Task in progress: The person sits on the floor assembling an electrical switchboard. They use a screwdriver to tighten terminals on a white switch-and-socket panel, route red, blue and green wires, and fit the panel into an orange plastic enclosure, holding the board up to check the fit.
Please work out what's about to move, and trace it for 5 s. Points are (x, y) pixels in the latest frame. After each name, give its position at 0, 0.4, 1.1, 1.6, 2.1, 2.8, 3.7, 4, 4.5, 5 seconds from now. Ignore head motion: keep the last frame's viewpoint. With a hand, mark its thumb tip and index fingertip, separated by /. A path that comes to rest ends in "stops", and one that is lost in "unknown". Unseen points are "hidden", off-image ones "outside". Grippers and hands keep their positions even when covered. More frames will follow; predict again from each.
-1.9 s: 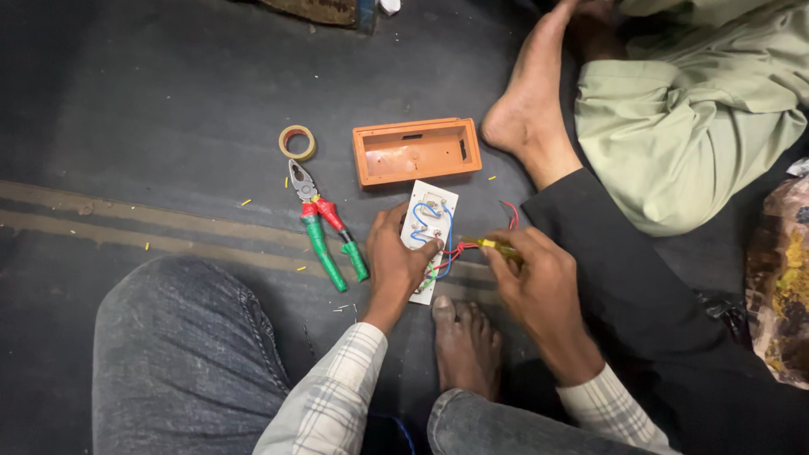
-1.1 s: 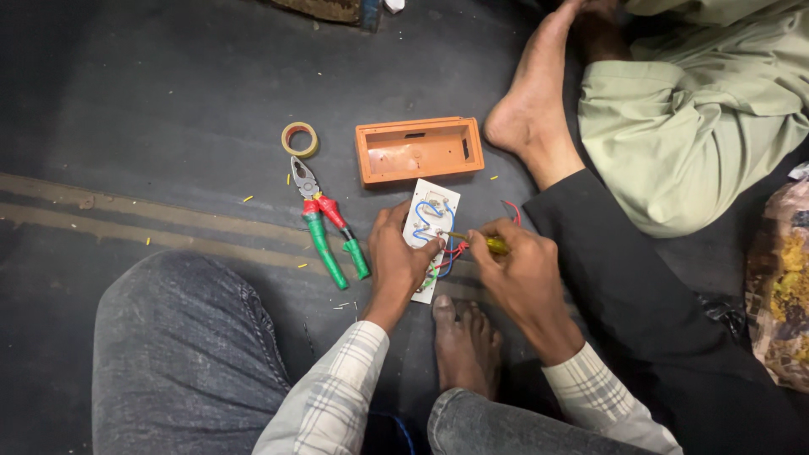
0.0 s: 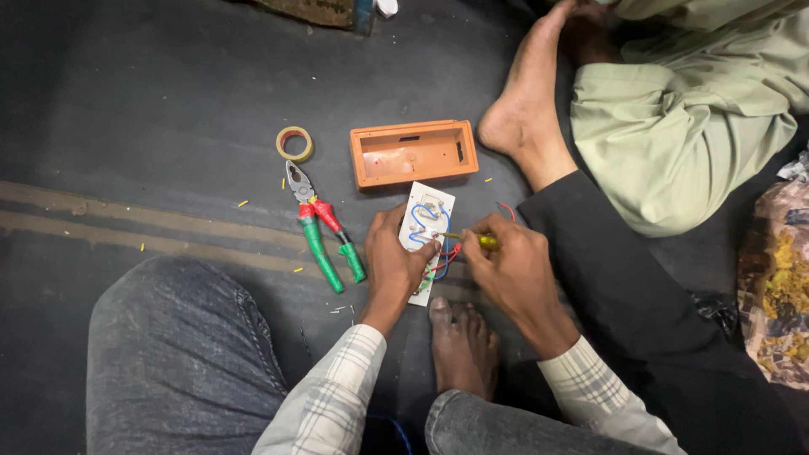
yellow screwdriver: (478, 240) (474, 230) (464, 235) (466, 236) (461, 235) (460, 235) (467, 234) (461, 235) (464, 235) (469, 239)

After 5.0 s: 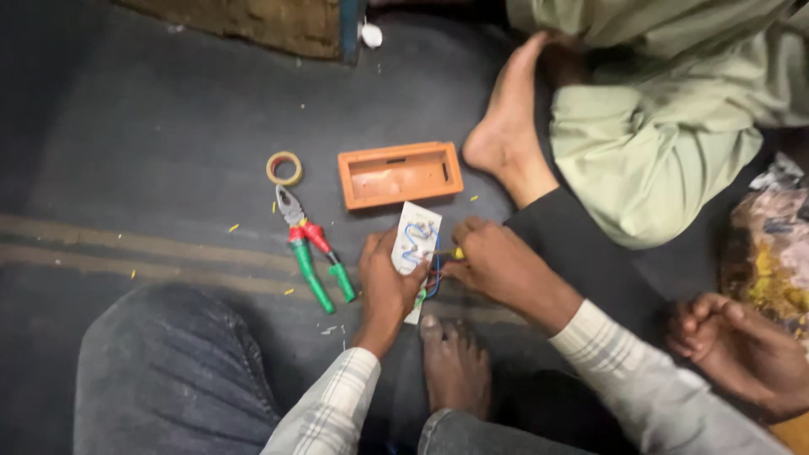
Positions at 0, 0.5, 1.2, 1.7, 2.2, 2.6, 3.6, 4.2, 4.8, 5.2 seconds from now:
white switch-and-socket panel with wires: (415, 259) (416, 258) (415, 256) (414, 260) (415, 261) (414, 264) (439, 266) (451, 258) (444, 241) (440, 245)
yellow screwdriver: (455, 254) (452, 254) (450, 253) (460, 254) (457, 260) (472, 275) (515, 258) (541, 260) (584, 260) (595, 260)
left hand: (426, 263)/(404, 226) (426, 262)/(405, 225) (425, 264)/(407, 227) (425, 266)/(407, 227) (424, 267)/(406, 228) (413, 265)/(400, 227) (425, 251)/(432, 228) (449, 257)/(449, 233) (439, 256)/(435, 214) (424, 248)/(431, 214)
right hand: (450, 264)/(462, 254) (451, 257)/(473, 272) (455, 260)/(469, 262) (449, 268)/(459, 257) (448, 259)/(455, 277) (474, 285)/(475, 294) (490, 263)/(484, 260) (502, 270)/(505, 261) (535, 259)/(540, 251) (558, 249)/(588, 250)

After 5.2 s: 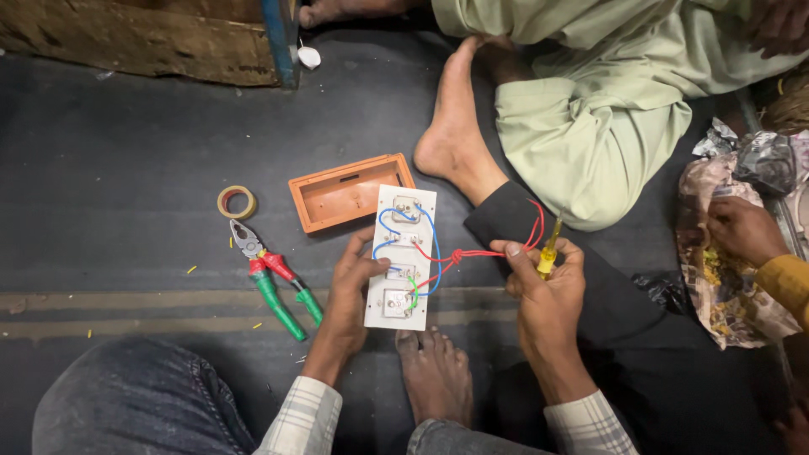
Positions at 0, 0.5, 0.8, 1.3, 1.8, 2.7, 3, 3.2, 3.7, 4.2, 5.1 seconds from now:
white switch-and-socket panel with wires: (401, 258) (400, 256) (401, 256) (402, 255) (396, 253) (395, 257) (397, 257) (396, 257) (400, 259) (398, 257) (372, 256)
yellow screwdriver: (550, 250) (542, 251) stops
left hand: (384, 264)/(389, 229) (367, 256)/(385, 230) (367, 256)/(383, 230) (367, 256)/(385, 228) (361, 255)/(376, 227) (374, 253)/(385, 225) (366, 256)/(386, 227) (364, 246)/(389, 226) (377, 257)/(390, 228) (382, 252)/(392, 227) (376, 259)/(360, 232)
right hand: (514, 245)/(544, 241) (510, 248)/(524, 241) (507, 248)/(521, 242) (510, 244)/(516, 242) (509, 243)/(513, 245) (504, 246)/(509, 244) (504, 246)/(510, 244) (505, 246)/(509, 244) (503, 248)/(509, 245) (508, 245)/(512, 244) (519, 244)/(517, 247)

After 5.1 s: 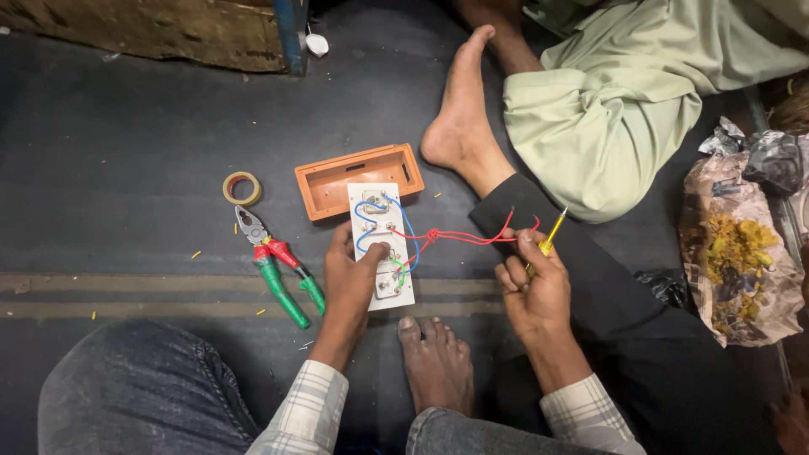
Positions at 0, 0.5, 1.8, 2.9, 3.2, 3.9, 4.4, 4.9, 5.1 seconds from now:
white switch-and-socket panel with wires: (380, 245) (387, 240) (369, 243) (372, 244) (364, 241) (353, 236) stops
yellow screwdriver: (549, 241) (546, 249) (568, 244) (576, 246) (571, 244) (577, 240) (573, 240) (560, 235) (560, 236)
left hand: (384, 248)/(369, 221) (388, 245)/(380, 215) (346, 219)/(361, 211) (327, 220)/(362, 215) (322, 220)/(346, 206) (322, 215)/(328, 213) (330, 215)/(349, 209) (320, 218)/(342, 205) (318, 219)/(341, 204)
right hand: (530, 235)/(528, 238) (536, 234)/(528, 236) (540, 233)/(535, 230) (543, 230)/(544, 238) (535, 228)/(539, 239) (541, 226)/(537, 235) (546, 224)/(541, 230) (534, 227)/(529, 228) (532, 230)/(528, 230)

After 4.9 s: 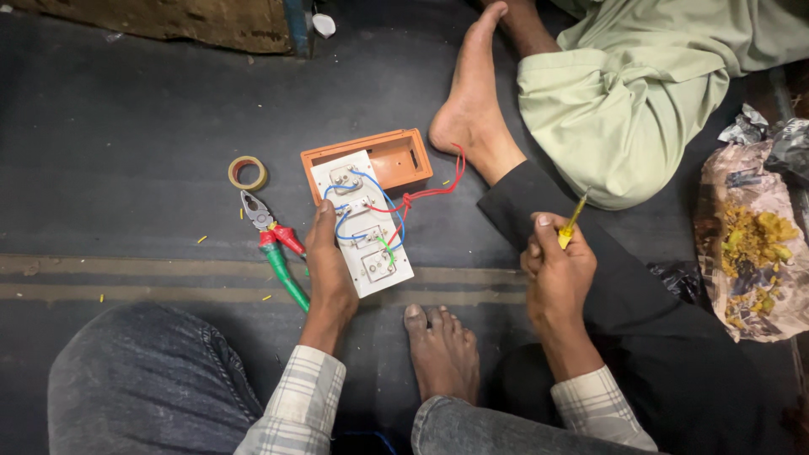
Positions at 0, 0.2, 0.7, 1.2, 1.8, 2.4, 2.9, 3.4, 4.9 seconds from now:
white switch-and-socket panel with wires: (363, 224) (362, 224) (376, 228) (381, 231) (409, 241) (456, 211) (446, 220) (446, 224) (437, 226)
yellow screwdriver: (570, 226) (570, 227) (539, 222) (464, 274) (456, 284) (523, 235) (518, 239) (520, 238) (509, 246)
left hand: (324, 205)/(347, 192) (323, 206)/(346, 192) (333, 206)/(374, 196) (339, 204)/(393, 204) (406, 226)/(402, 207) (366, 208)/(374, 184) (403, 223)/(406, 207) (401, 225)/(404, 221) (442, 251)/(404, 198)
right hand: (543, 218)/(538, 219) (541, 221)/(537, 221) (509, 226)/(507, 223) (434, 281)/(432, 264) (423, 277)/(437, 269) (488, 233)/(483, 234) (481, 242)/(477, 244) (482, 238)/(474, 241) (469, 248)/(466, 249)

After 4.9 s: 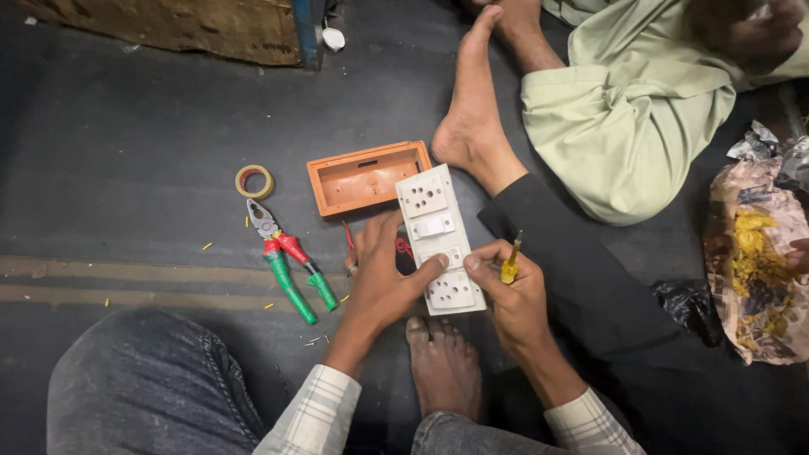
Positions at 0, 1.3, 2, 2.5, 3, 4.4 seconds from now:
white switch-and-socket panel with wires: (440, 240) (397, 308) (344, 266) (345, 271) (337, 262) (336, 251)
yellow screwdriver: (512, 262) (520, 247) (438, 173) (414, 173) (388, 164) (331, 176)
left hand: (444, 266)/(407, 210) (369, 258)/(414, 274) (324, 234)/(337, 234) (335, 240)/(344, 241) (306, 250)/(325, 232) (317, 240)/(304, 228)
right hand: (471, 262)/(468, 264) (483, 242)/(465, 238) (408, 182)/(412, 185) (398, 184)/(402, 181) (375, 179)/(379, 177) (332, 194)/(331, 183)

